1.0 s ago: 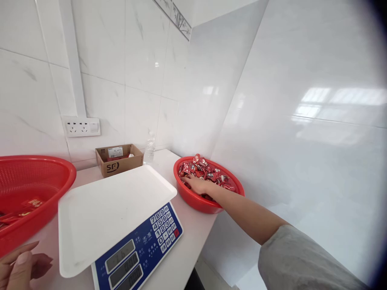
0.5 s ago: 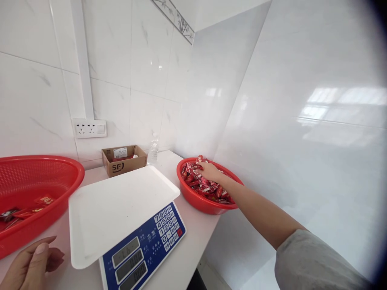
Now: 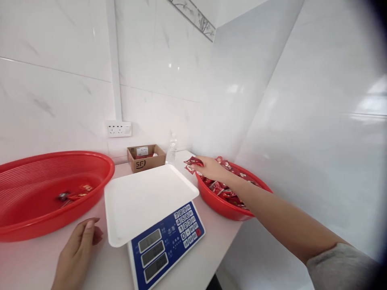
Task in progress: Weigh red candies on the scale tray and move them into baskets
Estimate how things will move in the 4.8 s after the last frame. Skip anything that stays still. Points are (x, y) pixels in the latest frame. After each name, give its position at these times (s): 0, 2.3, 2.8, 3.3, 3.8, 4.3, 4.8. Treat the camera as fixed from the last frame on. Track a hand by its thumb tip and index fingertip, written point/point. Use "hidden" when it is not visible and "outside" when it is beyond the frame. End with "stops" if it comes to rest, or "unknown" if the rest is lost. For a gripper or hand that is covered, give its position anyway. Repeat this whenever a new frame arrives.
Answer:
red packet with yellow stripes: (196, 162) (156, 180) stops
small dark red candy with white label: (190, 168) (144, 189) stops
flat red candy packet: hidden hidden hidden hidden (201, 164) (154, 188) (150, 188)
right hand: (192, 165)/(191, 165) (212, 189)/(212, 190) (209, 182)/(207, 180) unknown

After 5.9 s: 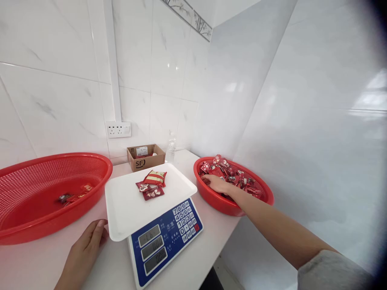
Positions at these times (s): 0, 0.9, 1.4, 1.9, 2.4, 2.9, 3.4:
small dark red candy packet: hidden (200, 164) (173, 183) stops
right hand: (210, 186)/(199, 181) (198, 166)/(196, 162) (191, 171)/(187, 164) unknown

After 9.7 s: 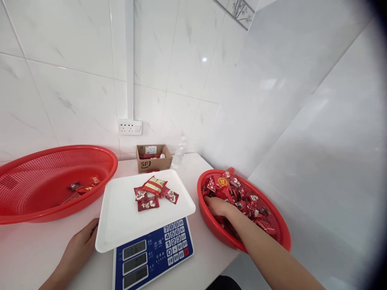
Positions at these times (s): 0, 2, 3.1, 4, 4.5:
bright red candy packet: hidden hidden (222, 201) (194, 205) (208, 201)
right hand: (206, 208)/(203, 204) (204, 195)/(202, 192) (218, 190)/(212, 186) (185, 193)/(179, 186) (199, 187)/(193, 182)

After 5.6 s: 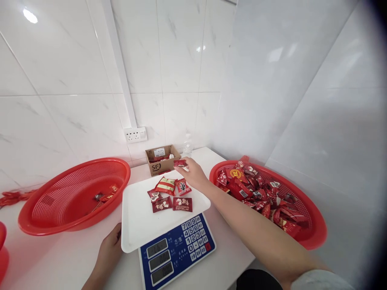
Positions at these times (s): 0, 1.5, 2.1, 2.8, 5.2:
dark red candy packet: (162, 205) hidden (160, 215) hidden (171, 211)
dark red candy packet: (183, 204) (184, 197) (176, 197) (179, 194) hidden
bright red candy packet: (182, 187) hidden (171, 188) hidden (169, 186)
red plastic basket: (77, 195) (77, 195) (77, 195) (77, 195) (49, 215)
left hand: (128, 233)/(131, 221) (191, 195)/(187, 188) (173, 189)/(165, 182) (186, 201)/(183, 190) outside/(11, 251)
right hand: (177, 167)/(177, 164) (221, 217)/(214, 204) stops

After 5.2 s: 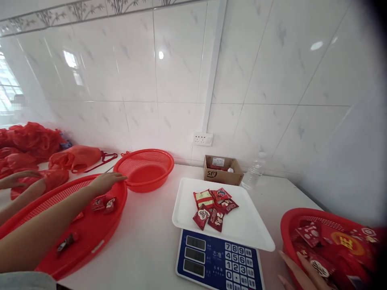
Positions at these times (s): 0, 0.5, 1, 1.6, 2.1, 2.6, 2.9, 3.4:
red packet with yellow stripes: (204, 199) (204, 199) (204, 199) (190, 182) (181, 172) (163, 180) stops
small dark red candy with white label: (201, 217) (201, 217) (201, 217) (207, 213) (175, 164) (165, 171) stops
dark red candy packet: (216, 219) (216, 219) (216, 219) (216, 219) (216, 219) (216, 219) (226, 215) (229, 213)
small dark red candy packet: (229, 205) (229, 205) (229, 205) (229, 205) (229, 205) (229, 205) (241, 210) (240, 206)
red plastic basket: (144, 169) (148, 173) (159, 168) stops
left hand: (113, 181)/(127, 179) (153, 187)/(156, 186) (182, 184)/(183, 177) (217, 211)/(215, 203) (179, 163)/(179, 162) (224, 217)/(226, 195) (248, 221)/(244, 203) (244, 210)/(234, 207)

